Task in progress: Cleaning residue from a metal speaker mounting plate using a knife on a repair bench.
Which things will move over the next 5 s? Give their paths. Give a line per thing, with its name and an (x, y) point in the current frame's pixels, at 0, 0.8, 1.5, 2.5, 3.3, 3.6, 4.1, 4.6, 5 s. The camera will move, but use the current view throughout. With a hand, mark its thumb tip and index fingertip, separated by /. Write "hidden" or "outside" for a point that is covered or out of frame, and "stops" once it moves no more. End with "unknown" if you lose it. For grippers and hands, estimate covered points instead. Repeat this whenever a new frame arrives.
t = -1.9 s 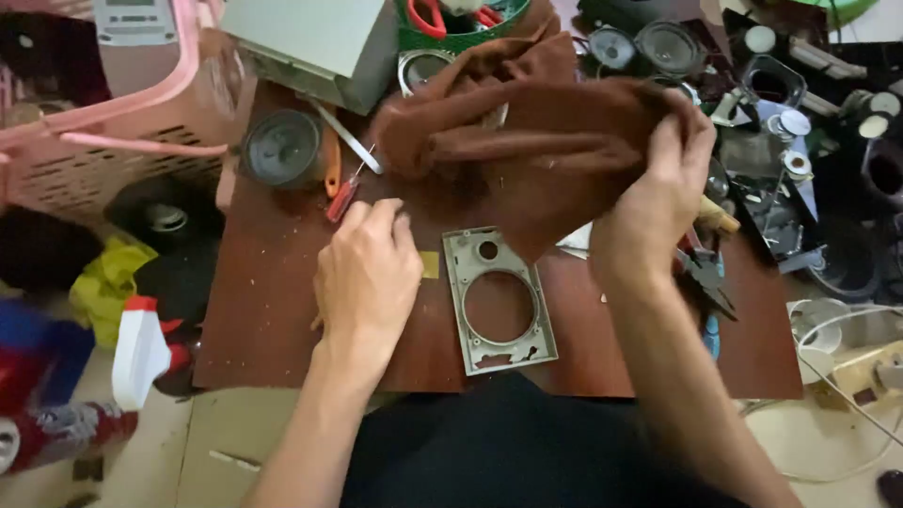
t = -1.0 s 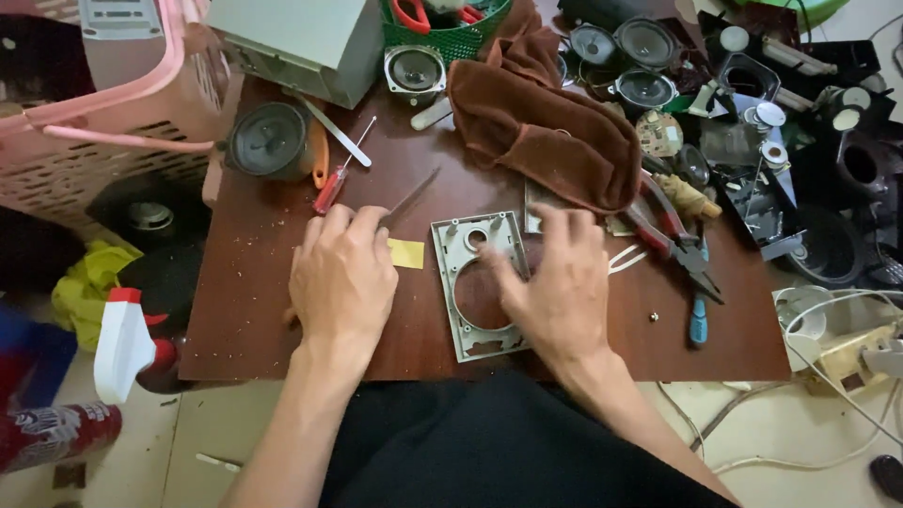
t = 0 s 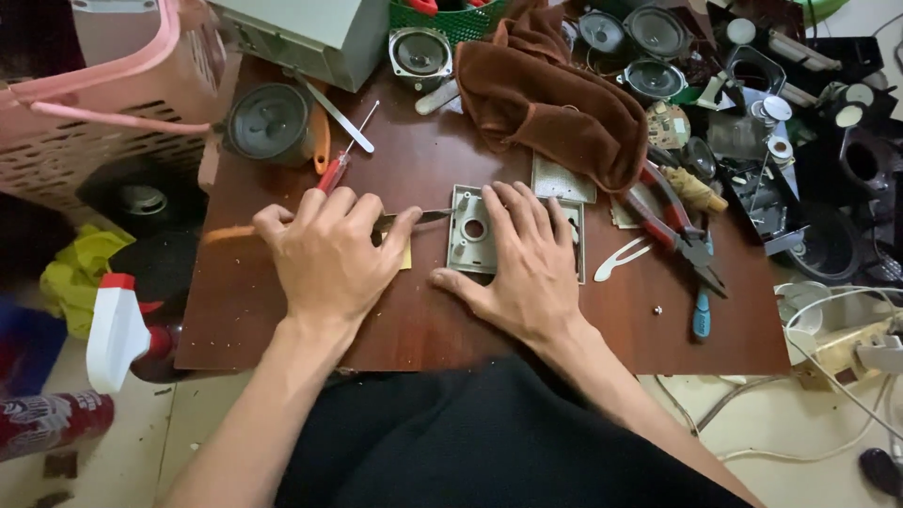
gray speaker mounting plate: (515, 236) (520, 237) (481, 261) (441, 254) (432, 259) stops
wooden-handled knife: (330, 223) (318, 221) (351, 215) stops
small yellow sandpaper piece: (404, 254) (404, 254) (394, 236) (464, 235) hidden hidden hidden hidden hidden
left hand: (411, 213)/(374, 220) (410, 217)/(374, 221) (407, 261)/(391, 240) (473, 239)/(464, 227) (461, 237)/(467, 231) (463, 238)/(463, 236) (464, 221)/(463, 225) (461, 235)/(461, 238) (463, 226)/(461, 225)
right hand: (432, 278)/(482, 189) (443, 275)/(484, 191) (441, 284)/(502, 210) (477, 245)/(468, 242) (470, 266)/(489, 199) (468, 258)/(488, 202) (465, 270)/(486, 201) (462, 265)/(484, 203) (460, 260)/(483, 206)

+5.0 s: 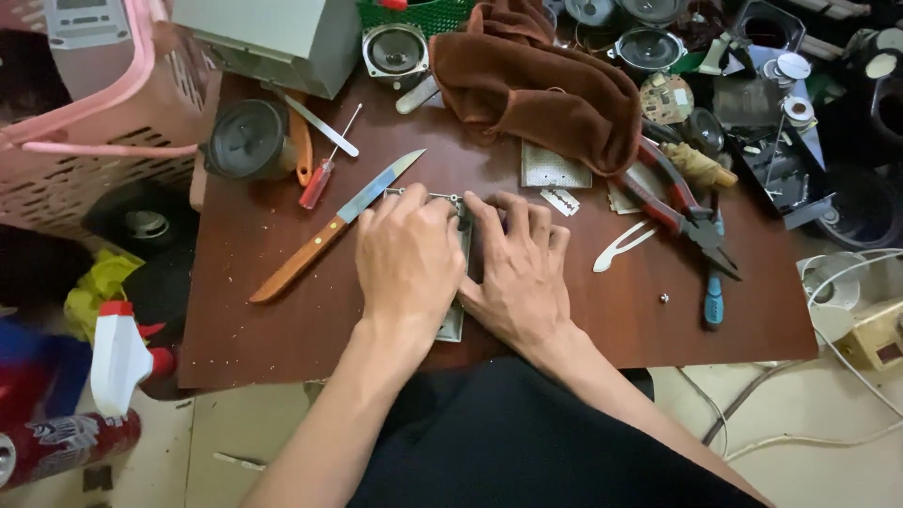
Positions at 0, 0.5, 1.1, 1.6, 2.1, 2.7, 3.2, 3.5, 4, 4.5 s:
gray speaker mounting plate: (420, 264) (421, 264) (422, 265) (422, 266) (423, 266) (426, 266) (435, 273) (448, 278) (452, 279) (445, 262)
small yellow sandpaper piece: hidden hidden hidden hidden hidden hidden (406, 238) (425, 238) (457, 239) (447, 239)
left hand: (451, 224)/(448, 222) (444, 236)/(442, 232) (444, 218)/(448, 224) (448, 238)/(450, 242) (451, 215)/(454, 226) (449, 223)/(453, 229) (422, 238)/(419, 231) (424, 238)/(432, 231) (448, 255)/(452, 244) (449, 246)/(446, 225)
right hand: (449, 259)/(469, 201) (451, 265)/(472, 196) (451, 260)/(470, 201) (451, 259)/(470, 201) (453, 264)/(471, 199) (455, 256)/(470, 200) (460, 271)/(501, 231) (466, 252)/(477, 231) (468, 250)/(472, 228) (473, 244)/(488, 227)

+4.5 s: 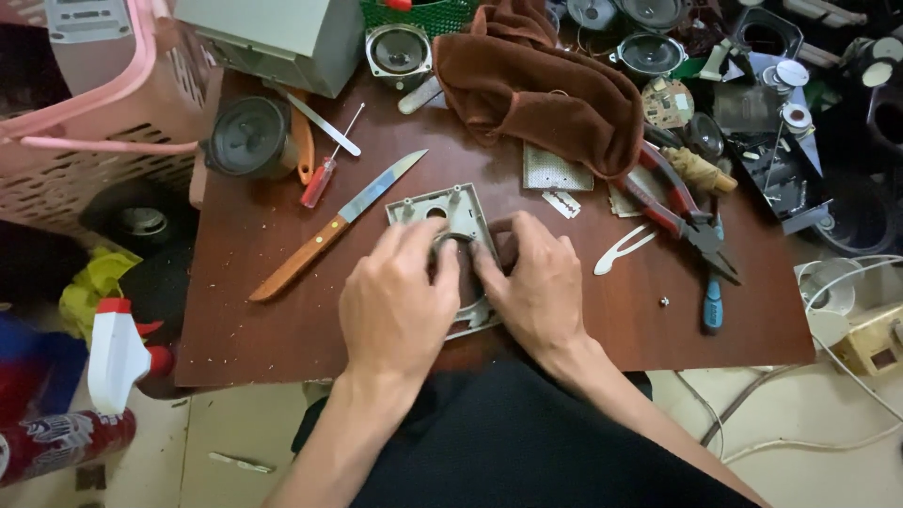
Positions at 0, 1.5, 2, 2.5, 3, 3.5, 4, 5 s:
gray speaker mounting plate: (446, 264) (482, 258) stops
small yellow sandpaper piece: (449, 241) hidden hidden hidden hidden (415, 233) hidden hidden
left hand: (451, 249)/(448, 227) (410, 244)/(420, 243) (423, 259)/(432, 253) (410, 252)/(421, 251) (409, 249)/(416, 250) (405, 236)/(410, 235) (402, 239)/(405, 245) (409, 238)/(406, 246)
right hand: (474, 246)/(489, 230) (506, 231)/(477, 223) stops

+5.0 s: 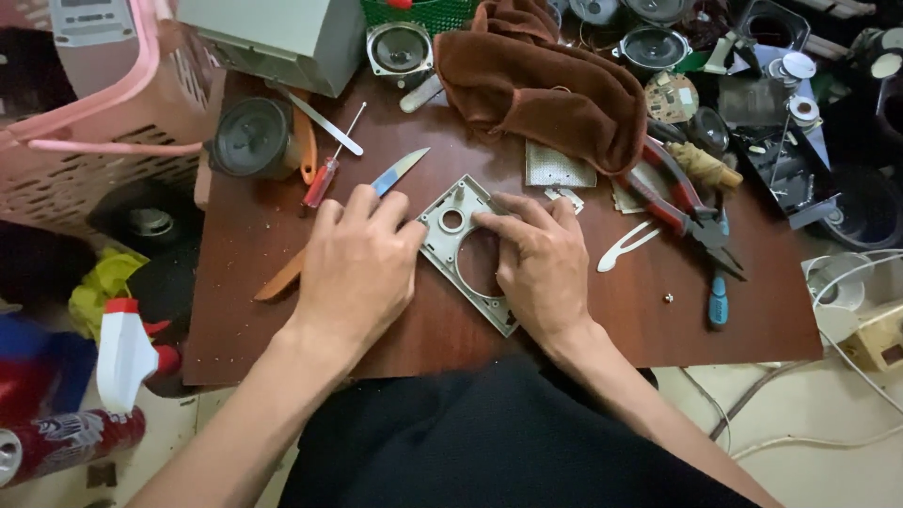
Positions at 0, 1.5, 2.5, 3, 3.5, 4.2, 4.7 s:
left hand: (410, 237)/(408, 246) (409, 238)/(406, 232) (426, 256)/(441, 252) (399, 248)/(407, 248) (415, 254)/(419, 254) (438, 258)/(444, 253) (426, 263)/(432, 262)

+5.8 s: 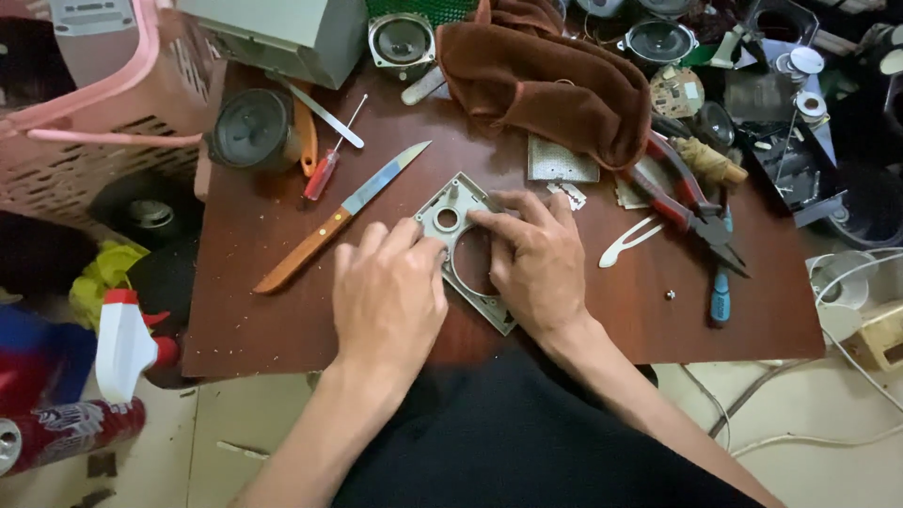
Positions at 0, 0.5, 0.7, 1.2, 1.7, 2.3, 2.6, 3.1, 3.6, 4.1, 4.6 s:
wooden-handled knife: (343, 214) (343, 214) (343, 214) (343, 214) (343, 214) (343, 214) (343, 214) (340, 219) (348, 287) (303, 266) (352, 312)
small yellow sandpaper piece: hidden hidden hidden hidden hidden (402, 231) (403, 255) (451, 250) (502, 243) (498, 242) (495, 240)
left hand: (437, 260)/(440, 259) (425, 247)/(420, 240) (433, 252)/(433, 249) (410, 246)/(420, 243) (418, 255)/(426, 258) (394, 239)/(402, 236) (422, 260)/(415, 251) (389, 205)/(364, 186) (367, 241)/(375, 217) (387, 297)/(415, 250) (410, 262)/(414, 239)
right hand: (496, 227)/(471, 216) (499, 228)/(472, 214) (498, 228)/(472, 215) (499, 227)/(472, 214) (499, 226)/(470, 217) (502, 224)/(473, 213) (451, 278)/(440, 216) (519, 220)/(537, 238) (465, 246)/(502, 248) (458, 259)/(478, 298) (445, 264)/(500, 245)

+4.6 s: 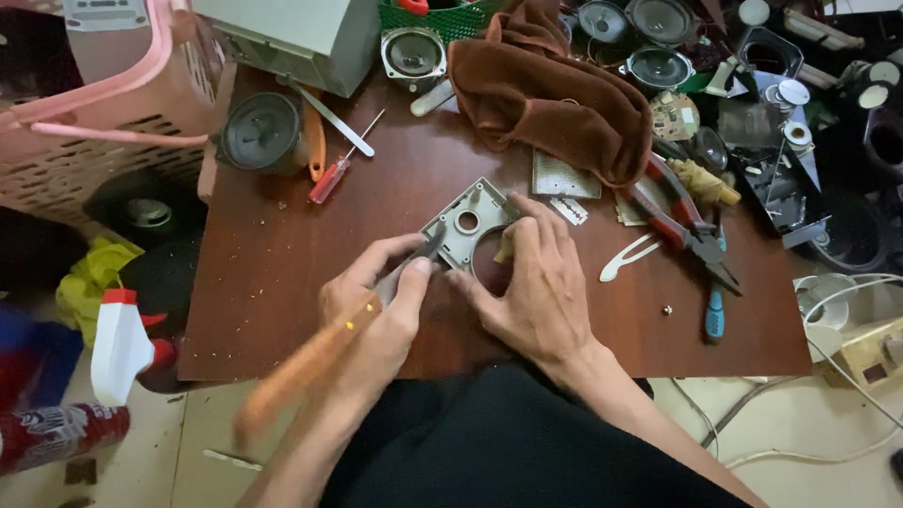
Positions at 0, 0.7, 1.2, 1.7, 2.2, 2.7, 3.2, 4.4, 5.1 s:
wooden-handled knife: (360, 316) (388, 336) (423, 343) (407, 320) (417, 331) (415, 332) (405, 330) (400, 329) (395, 329)
left hand: (422, 268)/(425, 245) (438, 263)/(445, 255) (447, 270)/(456, 258) (438, 254)/(446, 246) (440, 265)/(451, 256) (440, 261)/(449, 254) (437, 266)/(445, 262) (429, 260)/(440, 259) (429, 264)/(439, 258)

